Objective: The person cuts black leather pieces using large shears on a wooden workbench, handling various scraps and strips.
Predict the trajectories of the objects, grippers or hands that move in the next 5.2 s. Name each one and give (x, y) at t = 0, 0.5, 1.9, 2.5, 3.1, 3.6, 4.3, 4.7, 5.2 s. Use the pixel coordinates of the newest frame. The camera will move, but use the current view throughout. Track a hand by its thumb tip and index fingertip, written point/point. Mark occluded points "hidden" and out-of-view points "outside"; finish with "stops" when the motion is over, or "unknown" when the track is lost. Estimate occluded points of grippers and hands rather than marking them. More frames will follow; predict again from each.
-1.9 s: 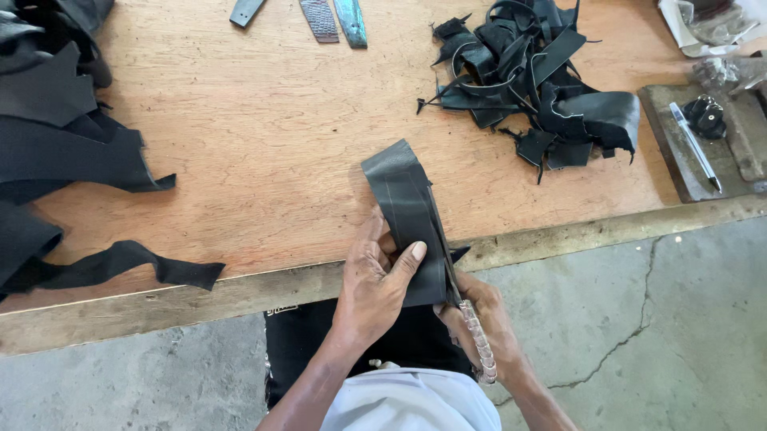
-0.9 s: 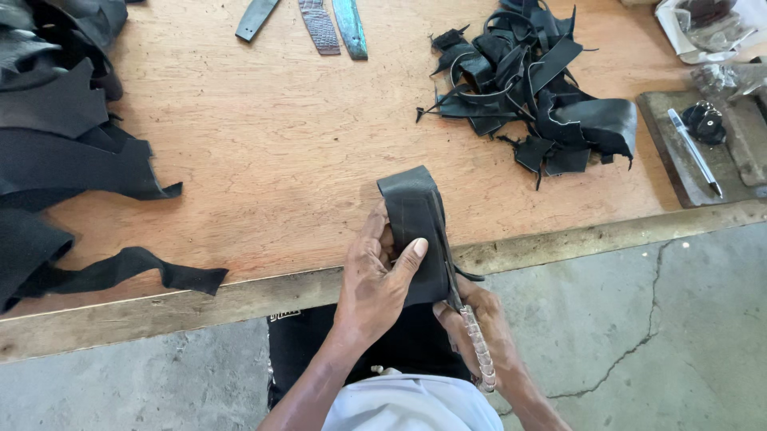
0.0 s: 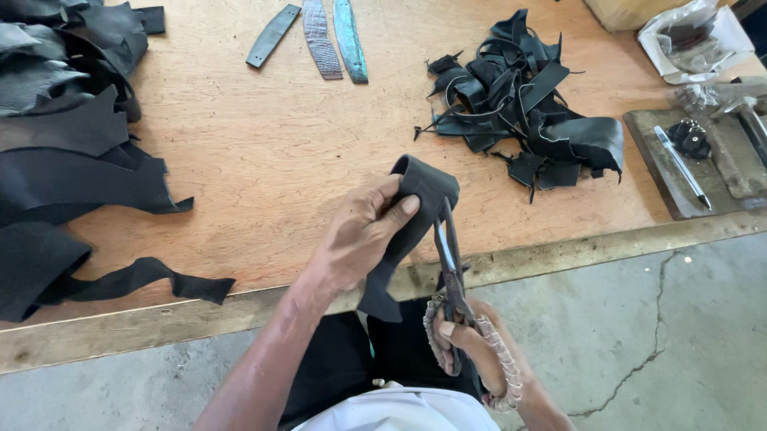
large shears with wrapped handles: (454, 285) (459, 273) (445, 274) (507, 165) (552, 204) (476, 289) (470, 308) (467, 296) (462, 302)
curved black leather strip: (417, 215) (437, 218) (398, 241) (456, 141) (451, 118) (409, 198) (423, 229) (394, 182) (404, 197)
left hand: (418, 204)/(429, 201) (436, 214)/(438, 228) (420, 219)/(419, 227) (497, 114)/(499, 121) (401, 123)/(395, 98) (381, 245)/(386, 215) (410, 284)/(424, 241) (408, 221)/(393, 166) (414, 241)/(388, 163)
right hand: (439, 322)/(440, 328) (439, 300)/(440, 305) (432, 304)/(443, 310) (490, 199)/(490, 209) (521, 230)/(531, 253) (461, 308)/(468, 322) (457, 335)/(458, 343) (454, 327)/(454, 332) (445, 329)/(456, 339)

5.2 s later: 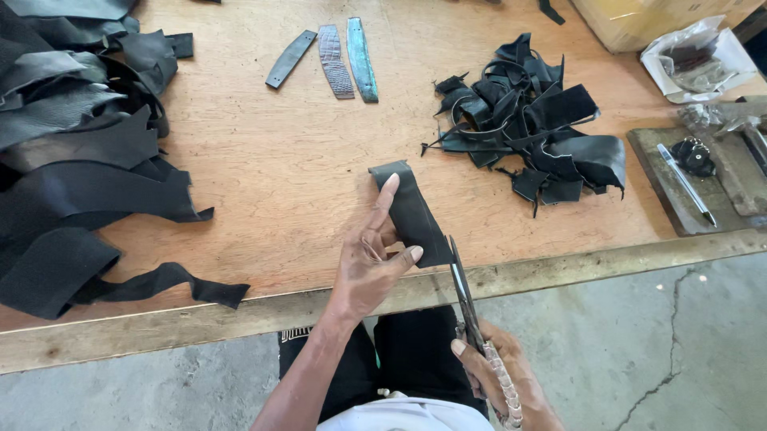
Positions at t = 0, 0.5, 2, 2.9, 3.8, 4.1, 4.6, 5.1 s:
large shears with wrapped handles: (469, 316) (475, 315) (482, 288) stops
curved black leather strip: (411, 213) (420, 213) (444, 196) (444, 196) (444, 196) (444, 196) (444, 197) (450, 205)
left hand: (421, 255)/(395, 181) (399, 242)/(362, 158) (456, 238)/(439, 180) stops
right hand: (452, 344)/(463, 354) (460, 342)/(474, 354) (464, 315)/(476, 320) (465, 311)/(479, 319) (472, 314)/(478, 320) (475, 316)/(480, 323) (476, 320)/(480, 326) (468, 312)/(477, 320)

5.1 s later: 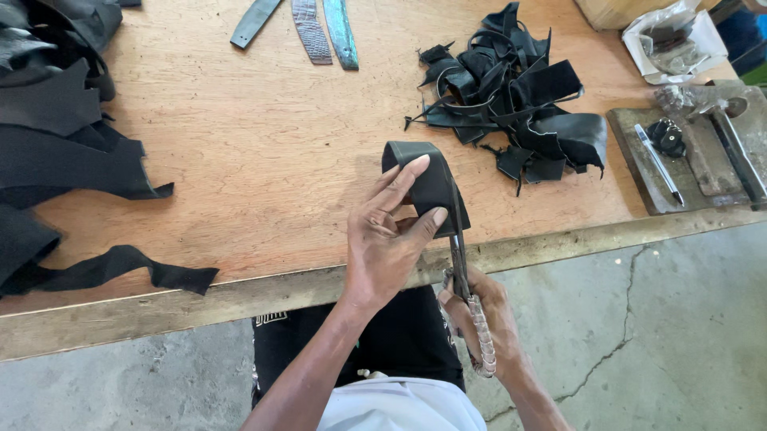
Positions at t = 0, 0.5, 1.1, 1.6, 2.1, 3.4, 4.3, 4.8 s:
curved black leather strip: (431, 182) (429, 182) (432, 186) (432, 193) (433, 197) (434, 196) (434, 205) (430, 187)
left hand: (441, 216)/(425, 158) (436, 206)/(425, 156) (436, 211)/(425, 156) (438, 218)/(422, 159) (441, 222)/(427, 161) (438, 216)/(422, 156) (438, 224)/(420, 159) (428, 200)/(414, 136)
right hand: (443, 292)/(451, 300) (448, 291)/(453, 299) (452, 296)/(454, 307) (445, 292)/(454, 299) (453, 291)/(455, 295) (443, 283)/(440, 270) (456, 291)/(458, 295) (448, 291)/(446, 295)

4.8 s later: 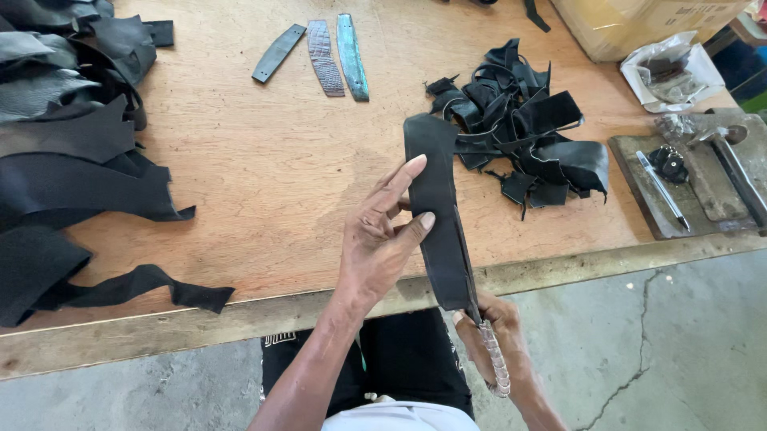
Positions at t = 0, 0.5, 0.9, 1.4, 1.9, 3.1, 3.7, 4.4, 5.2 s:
large shears with wrapped handles: (472, 302) (470, 301) (476, 300) (478, 300) (474, 299) (472, 294) (475, 290) (473, 291) (475, 282)
curved black leather strip: (437, 211) (436, 212) (441, 219) (444, 217) (442, 218) (445, 218) (449, 226) stops
left hand: (435, 222)/(421, 164) (438, 231)/(423, 161) (444, 239)/(431, 166) (446, 228)/(430, 164) (446, 227)/(425, 166) (446, 241)/(426, 179) (454, 238)/(446, 183) stops
right hand: (457, 312)/(455, 315) (457, 316)/(447, 303) (458, 311)/(457, 312) (464, 314)/(463, 315) (462, 311)/(452, 309) (457, 309)/(451, 309) (448, 300)/(453, 298) (456, 307)/(451, 301) (448, 291)/(455, 299)

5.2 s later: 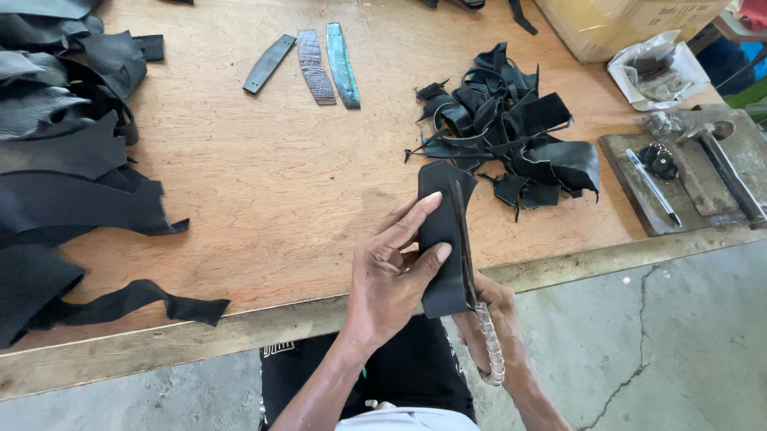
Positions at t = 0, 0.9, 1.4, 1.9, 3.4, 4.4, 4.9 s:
large shears with wrapped handles: (471, 287) (467, 275) (462, 228) (496, 184) (500, 181) (499, 173) (504, 169)
curved black leather strip: (442, 236) (441, 231) (442, 190) (412, 179) hidden hidden hidden
left hand: (447, 251)/(439, 194) (451, 248)/(442, 190) (447, 200)/(432, 137) (405, 158)/(407, 133) (186, 18)/outside (280, 71)/(265, 63) (255, 139)/(268, 133)
right hand: (444, 297)/(452, 304) (447, 281)/(450, 285) (449, 245)/(447, 244) (450, 219)/(452, 207) (462, 204)/(470, 214) (464, 194)/(469, 206) (466, 190)/(475, 199)

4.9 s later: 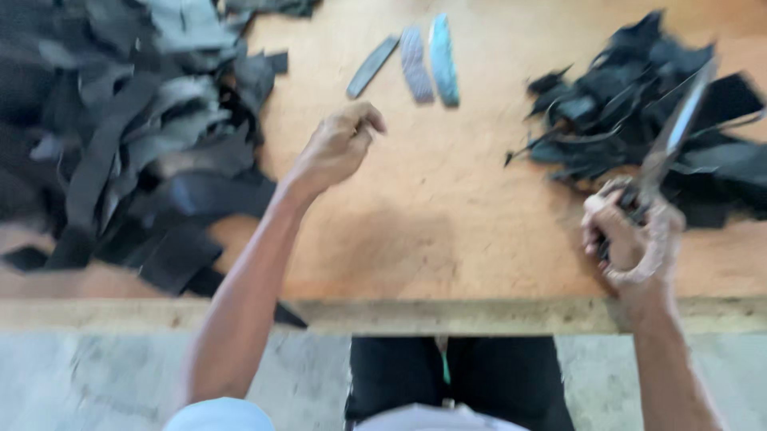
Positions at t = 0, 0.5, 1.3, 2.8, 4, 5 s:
large shears with wrapped handles: (653, 177) (615, 233) (640, 206) (680, 186) (609, 350) (587, 344)
black leather strip with pointed end: hidden hidden (429, 192) (498, 231) (553, 281) (521, 288)
left hand: (365, 142)/(377, 137) (206, 370)/(191, 352) (386, 206)/(425, 170) (497, 260)/(488, 234) (570, 258)/(574, 259) (539, 287)/(593, 239)
right hand: (592, 201)/(604, 212) (600, 195)/(601, 219) (582, 222)/(575, 230) (589, 221)/(612, 217) (578, 370)/(584, 383) (573, 375)/(582, 404)

